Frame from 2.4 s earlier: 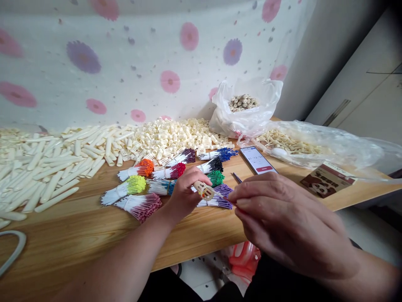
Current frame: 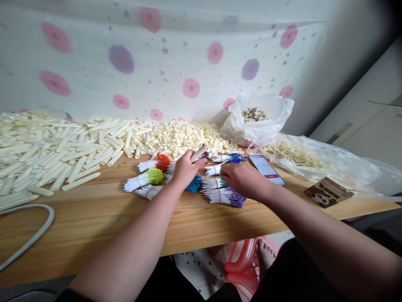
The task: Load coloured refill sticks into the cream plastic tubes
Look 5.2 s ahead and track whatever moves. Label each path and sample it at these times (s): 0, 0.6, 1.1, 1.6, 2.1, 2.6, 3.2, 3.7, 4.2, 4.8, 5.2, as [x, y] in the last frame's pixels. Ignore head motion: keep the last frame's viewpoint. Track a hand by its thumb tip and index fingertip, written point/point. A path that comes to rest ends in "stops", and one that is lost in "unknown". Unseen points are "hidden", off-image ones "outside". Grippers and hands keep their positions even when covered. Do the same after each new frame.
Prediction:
cream plastic pen tube: [198, 154] [218, 173] [217, 173] [215, 177] [220, 182] [229, 178] [229, 174] [226, 171] [229, 178] [225, 175] [233, 185]
light blue-tipped refill stick: hidden [233, 178] [236, 179] [307, 183] [257, 185] [242, 180] hidden hidden hidden hidden hidden
left hand: [206, 159]/[200, 163] [232, 182]/[228, 189] [235, 184]/[230, 191] [226, 176]/[228, 176] [230, 181]/[232, 181] [233, 185]/[234, 172] [229, 177]/[226, 170] [233, 177]/[226, 184] [237, 187]/[228, 192] [234, 185]/[225, 189] [234, 193]/[224, 197]
right hand: [222, 175]/[223, 180] [240, 186]/[235, 177] [244, 181]/[239, 179] [316, 201]/[311, 195] [269, 195]/[261, 196] [249, 183]/[249, 184] [248, 177]/[243, 179] [239, 197]/[240, 199] [229, 194]/[229, 195] [259, 186]/[259, 192] [246, 189]/[243, 191]

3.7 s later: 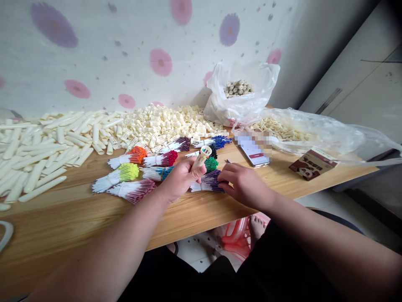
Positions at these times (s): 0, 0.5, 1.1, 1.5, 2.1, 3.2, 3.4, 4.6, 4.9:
cream plastic pen tube: [200, 159] [205, 166] [202, 164] [211, 173] [201, 161] [186, 155] [184, 152] [194, 160] [191, 160]
purple-tipped refill stick: hidden hidden [223, 178] hidden hidden [187, 184] [183, 180] hidden hidden
purple-tipped refill stick: hidden hidden [219, 202] [219, 202] [203, 210] [209, 183] [209, 177] hidden hidden
left hand: [207, 165]/[203, 173] [213, 175]/[205, 181] [212, 173]/[203, 178] [213, 180]/[203, 186] [207, 173]/[202, 179] [202, 171]/[198, 171] [199, 168]/[195, 170] [203, 175]/[197, 179] [207, 175]/[201, 179]
right hand: [220, 184]/[221, 185] [209, 182]/[210, 183] [240, 170]/[240, 176] [224, 175]/[222, 178] [212, 200]/[216, 204] [217, 182]/[212, 183] [223, 172]/[220, 177] [210, 178]/[211, 180] [216, 170]/[210, 165]

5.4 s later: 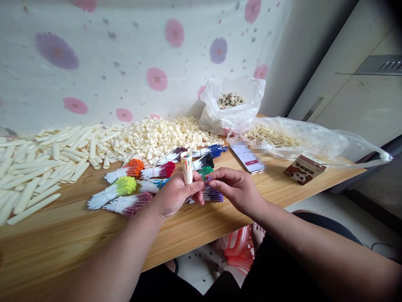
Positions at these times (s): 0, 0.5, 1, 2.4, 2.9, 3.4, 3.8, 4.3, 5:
cream plastic pen tube: [187, 169] [190, 189] [196, 188] [183, 162] [196, 168] [186, 165] [196, 175] [192, 178] [196, 185]
purple-tipped refill stick: [202, 185] [205, 189] [211, 196] hidden hidden hidden hidden hidden hidden
green-tipped refill stick: hidden hidden hidden hidden hidden [216, 178] [212, 182] [212, 191] [238, 201]
left hand: [207, 184]/[203, 189] [202, 181]/[199, 186] [201, 183]/[200, 185] [193, 166]/[191, 171] [200, 176]/[198, 181] [199, 174]/[198, 178] [211, 187]/[207, 191] [212, 194]/[209, 197] [205, 184]/[204, 186]

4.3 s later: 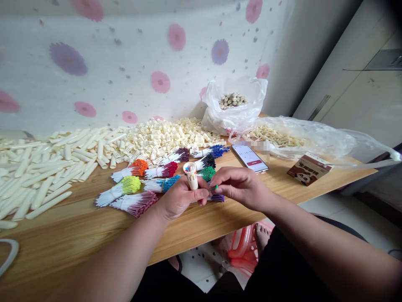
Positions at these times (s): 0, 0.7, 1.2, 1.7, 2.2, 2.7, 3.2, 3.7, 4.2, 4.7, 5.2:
cream plastic pen tube: [192, 177] [196, 184] [199, 183] [203, 178] [203, 176] [196, 163] [194, 161] [195, 162] [200, 175] [192, 173] [192, 179]
green-tipped refill stick: [211, 190] [231, 198] [208, 189] [211, 179] hidden hidden hidden hidden hidden hidden hidden
black-tipped refill stick: hidden hidden hidden hidden hidden hidden hidden [209, 155] [200, 192] [204, 180] [232, 181]
left hand: [211, 193]/[208, 195] [205, 183]/[204, 185] [208, 186]/[205, 183] [202, 182]/[205, 174] [202, 180]/[202, 174] [191, 167]/[192, 170] [197, 165]/[199, 167] [198, 168]/[199, 168] [209, 184]/[206, 190] [208, 183]/[207, 187] [200, 176]/[200, 179]
right hand: [216, 192]/[213, 191] [248, 213]/[236, 216] [220, 192]/[210, 195] [219, 181]/[219, 183] [220, 177]/[216, 178] [225, 155]/[220, 155] [210, 162]/[207, 164] [218, 154]/[219, 157] [214, 179]/[211, 178] [208, 179]/[210, 179] [252, 196]/[240, 188]

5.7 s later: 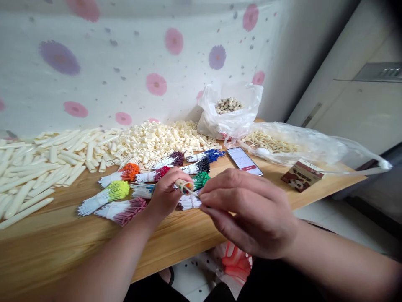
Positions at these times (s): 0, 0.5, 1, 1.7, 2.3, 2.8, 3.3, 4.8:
cream plastic pen tube: [183, 185] [190, 193] [198, 186] [196, 190] [196, 194] [191, 182] hidden [198, 182]
black-tipped refill stick: [193, 194] [211, 198] [212, 185] [214, 191] [210, 192] hidden hidden hidden
left hand: [188, 183]/[192, 186] [196, 190]/[198, 188] [193, 187]/[202, 185] [191, 189]/[202, 190] [192, 191]/[202, 195] [186, 182]/[196, 186] unknown
right hand: [212, 210]/[202, 211] [224, 212]/[213, 212] [224, 194]/[216, 192] [226, 207]/[217, 203] [223, 204]/[212, 204] [237, 140]/[235, 141] [236, 142]/[234, 144] [256, 167]/[252, 172]

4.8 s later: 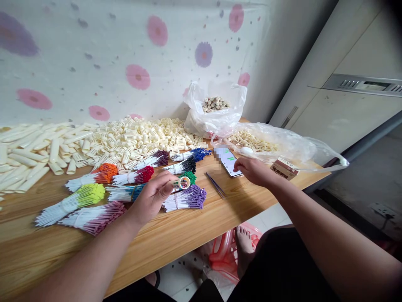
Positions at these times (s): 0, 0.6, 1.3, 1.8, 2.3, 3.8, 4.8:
cream plastic pen tube: [181, 184] [179, 187] [180, 182] [176, 195] hidden [182, 195] [159, 176]
dark blue tweezers: [215, 185] [211, 181] [222, 179] [218, 188] [217, 181] [216, 195] [215, 188]
left hand: [174, 185]/[182, 188] [171, 188]/[182, 190] [170, 185]/[180, 191] [166, 191]/[180, 208] unknown
right hand: [239, 166]/[235, 171] [216, 188]/[212, 185] [211, 185]/[209, 178] [212, 193]/[205, 193] [210, 187]/[209, 183] [210, 197]/[202, 200] [241, 149]/[238, 150]

